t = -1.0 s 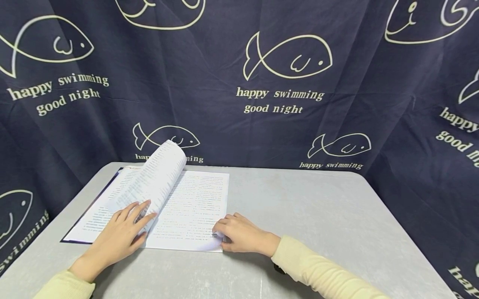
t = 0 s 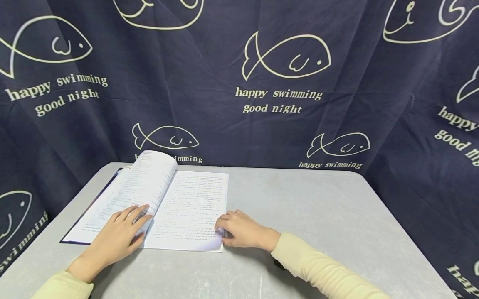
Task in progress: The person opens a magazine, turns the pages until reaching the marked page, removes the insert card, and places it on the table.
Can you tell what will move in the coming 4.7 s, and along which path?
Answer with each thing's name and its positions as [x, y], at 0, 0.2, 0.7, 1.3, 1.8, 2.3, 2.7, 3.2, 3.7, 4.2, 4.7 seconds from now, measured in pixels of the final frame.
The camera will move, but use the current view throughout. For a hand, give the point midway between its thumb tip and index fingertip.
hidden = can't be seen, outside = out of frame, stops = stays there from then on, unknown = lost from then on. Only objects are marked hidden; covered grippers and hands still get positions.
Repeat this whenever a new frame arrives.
left hand: [151, 226] [151, 227] [153, 231] [160, 236] [161, 239] [161, 237] [161, 236] [160, 233] [159, 229] [157, 225] [154, 221]
right hand: [224, 238] [224, 237] [223, 236] [221, 230] [220, 224] [219, 221] [219, 221] [220, 213] [221, 212] [219, 221] [218, 229]

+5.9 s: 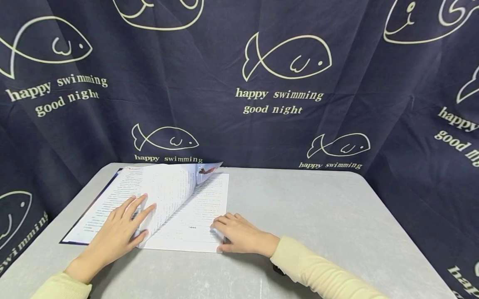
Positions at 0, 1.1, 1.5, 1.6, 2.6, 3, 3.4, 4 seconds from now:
left hand: [154, 219] [155, 224] [156, 225] [156, 225] [153, 227] [152, 227] [151, 229] [154, 232]

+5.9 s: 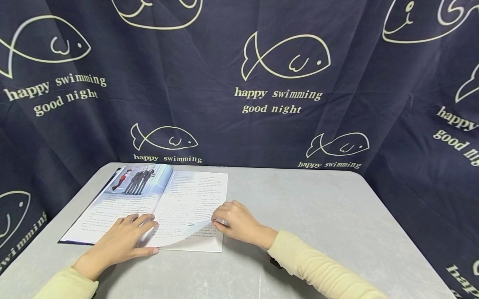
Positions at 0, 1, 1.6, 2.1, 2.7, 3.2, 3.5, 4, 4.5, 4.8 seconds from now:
left hand: [161, 239] [160, 236] [159, 231] [156, 224] [153, 219] [153, 217] [154, 219] [155, 222] [156, 225] [156, 226]
right hand: [216, 224] [217, 218] [218, 211] [218, 212] [217, 219] [217, 222] [217, 222] [218, 220] [219, 217] [220, 212]

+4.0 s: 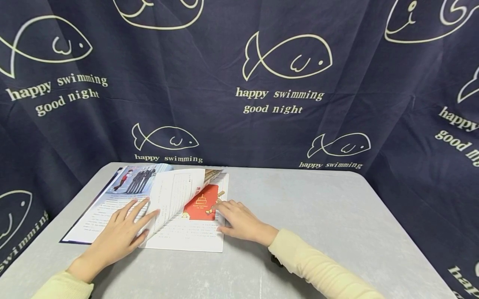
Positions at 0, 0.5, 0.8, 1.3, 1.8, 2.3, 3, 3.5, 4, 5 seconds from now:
right hand: [219, 220] [220, 217] [221, 212] [222, 207] [222, 201] [221, 197] [219, 195] [216, 196] stops

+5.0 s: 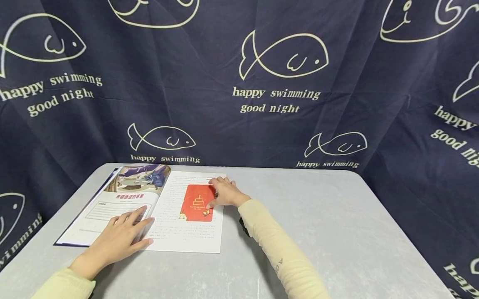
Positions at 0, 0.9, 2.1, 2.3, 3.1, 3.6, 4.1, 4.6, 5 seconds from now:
red birthday card: [198, 203] [198, 204] [197, 202] [197, 202] [198, 199] [198, 197] [203, 199] [215, 199] [225, 200]
right hand: [212, 196] [214, 194] [214, 191] [213, 191] [213, 186] [215, 185] [219, 186] [230, 186] [241, 187]

